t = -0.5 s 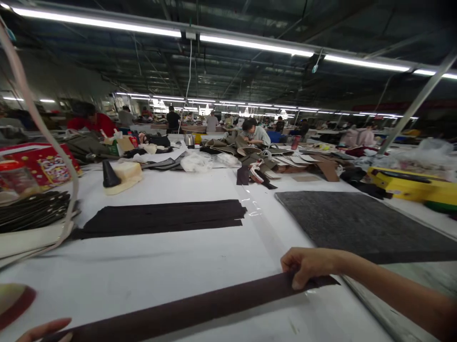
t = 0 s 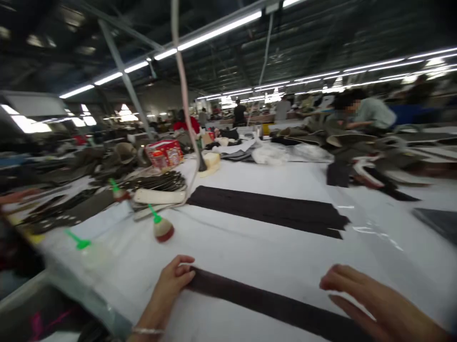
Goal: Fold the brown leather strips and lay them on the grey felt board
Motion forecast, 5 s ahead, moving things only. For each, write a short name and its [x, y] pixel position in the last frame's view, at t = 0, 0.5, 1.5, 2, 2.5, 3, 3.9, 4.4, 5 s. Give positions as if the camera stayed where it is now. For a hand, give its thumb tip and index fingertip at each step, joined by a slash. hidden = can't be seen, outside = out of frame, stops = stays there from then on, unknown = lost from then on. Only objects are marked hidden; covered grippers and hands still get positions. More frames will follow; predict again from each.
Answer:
dark brown leather strip: [268, 303] [239, 289] [235, 288] [233, 288] [233, 287] [230, 286] [223, 283] [222, 283] [240, 284]
left hand: [197, 271]/[192, 265] [184, 275]/[183, 264] [171, 299]/[185, 281] [170, 296]/[181, 281] [171, 297]/[180, 282] [169, 295]/[180, 279] [167, 296]/[178, 280] [164, 295]/[176, 278] [166, 296]/[179, 287]
right hand: [328, 291]/[314, 282] [223, 295]/[215, 293] [195, 274]/[188, 275] [195, 275]/[184, 276] [195, 276]/[182, 277] [195, 282]/[179, 275] [198, 282]/[176, 270] [197, 283]/[173, 272] [204, 277]/[192, 282]

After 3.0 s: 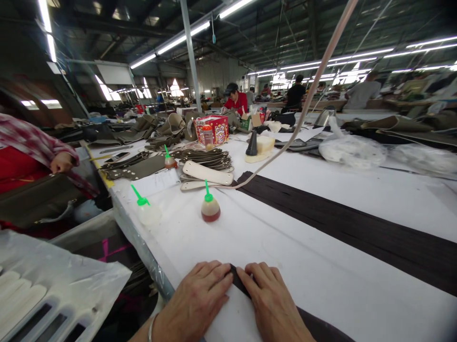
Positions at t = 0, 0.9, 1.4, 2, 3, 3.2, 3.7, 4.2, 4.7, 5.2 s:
dark brown leather strip: [313, 325] [302, 316] [302, 317] [330, 331] [263, 300] [272, 306] [284, 315] outside outside outside
left hand: [224, 291]/[237, 277] [222, 291]/[235, 277] [219, 288]/[233, 275] [221, 290]/[236, 287] [236, 291]/[258, 284] [237, 293]/[262, 286] [250, 295]/[273, 290] [273, 323]/[295, 307] [272, 326]/[309, 318] [266, 330]/[311, 321]
right hand: [251, 286]/[235, 271] [254, 288]/[232, 264] [255, 289]/[229, 265] [263, 285]/[247, 284] [281, 307]/[268, 300] [292, 314]/[278, 309] [305, 326]/[291, 321] [315, 333]/[302, 326] outside outside

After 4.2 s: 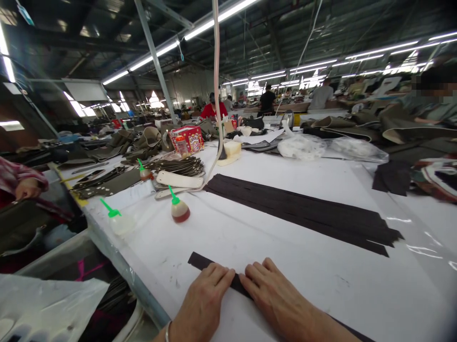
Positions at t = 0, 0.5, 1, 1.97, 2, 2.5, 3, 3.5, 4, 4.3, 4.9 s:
dark brown leather strip: [264, 299] [274, 303] [280, 306] [288, 313] [289, 313] [289, 315] [297, 319] [306, 325] stops
left hand: [221, 287]/[238, 272] [220, 289]/[246, 277] [217, 294]/[247, 278] [244, 302]/[264, 286] [243, 302]/[263, 286] [248, 303]/[271, 289] [246, 300]/[265, 284] [282, 314]/[301, 308] [284, 316]/[302, 306] [282, 316]/[302, 308] [236, 291]/[251, 275]
right hand: [251, 287]/[242, 284] [275, 302]/[260, 293] [304, 316]/[286, 312] [278, 307]/[266, 298] [280, 308]/[268, 299] [316, 330]/[286, 307] [320, 326]/[297, 310] [319, 324]/[304, 317] [332, 339]/[319, 338] outside/[319, 335] outside

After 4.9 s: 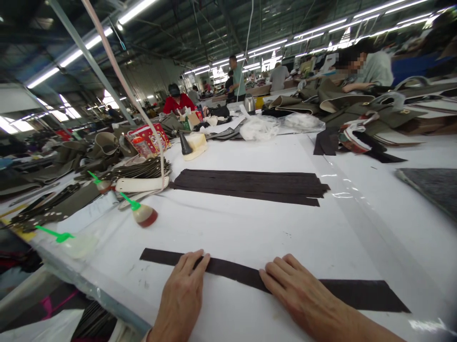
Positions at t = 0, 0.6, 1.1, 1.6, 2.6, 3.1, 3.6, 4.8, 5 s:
dark brown leather strip: [256, 278] [240, 276] [251, 281] [251, 280] [245, 277] [242, 277] [237, 276] [252, 282] [253, 282]
left hand: [197, 272]/[211, 253] [200, 262]/[213, 247] [234, 278]/[250, 270] [233, 279]/[252, 270] [230, 287]/[262, 273] [235, 289]/[261, 279] [244, 289]/[280, 288] [281, 302]/[324, 301] [285, 300]/[322, 298]
right hand: [278, 284]/[265, 287] [272, 284]/[261, 283] [278, 285]/[266, 288] [282, 290]/[268, 288] [286, 294]/[275, 292] [305, 304]/[295, 302] [330, 315]/[312, 307] outside/[362, 334] [384, 341]/[364, 335]

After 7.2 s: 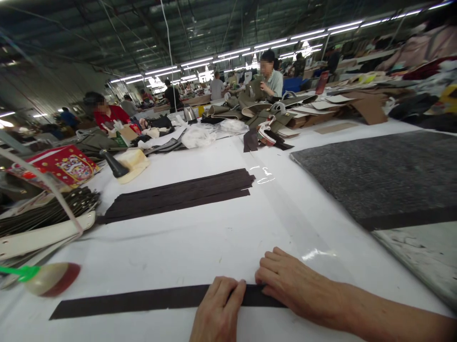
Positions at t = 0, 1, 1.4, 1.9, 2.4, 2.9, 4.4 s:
dark brown leather strip: [179, 296] [181, 296] [182, 296] [187, 296] [194, 297] [203, 296] [182, 300]
left hand: [232, 299]/[248, 283] [242, 305]/[249, 281] [246, 309]/[253, 286] [244, 301]/[256, 284] [255, 302]/[266, 282] [256, 302]/[269, 285] [248, 311]/[256, 286]
right hand: [266, 286]/[267, 290] [283, 292]/[273, 292] [285, 294]/[272, 291] [297, 292]/[286, 296] [303, 287]/[288, 293] [315, 296]/[297, 294] [298, 301]/[268, 286]

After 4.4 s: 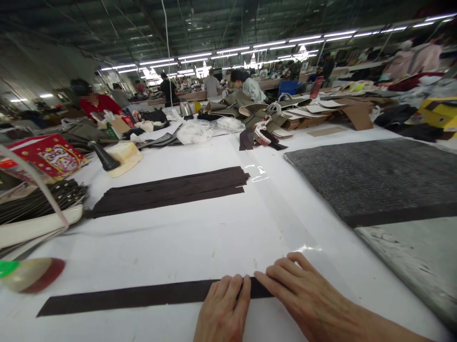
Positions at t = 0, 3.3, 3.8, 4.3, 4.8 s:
dark brown leather strip: [175, 293] [180, 190] [180, 186] [175, 187] [175, 187]
left hand: [239, 302]/[247, 278] [112, 201]/[110, 201] [110, 198]/[103, 197] unknown
right hand: [286, 291]/[259, 278] [252, 176]/[239, 173] [218, 190]/[214, 178] [243, 189]/[238, 183] [368, 219]/[357, 214]

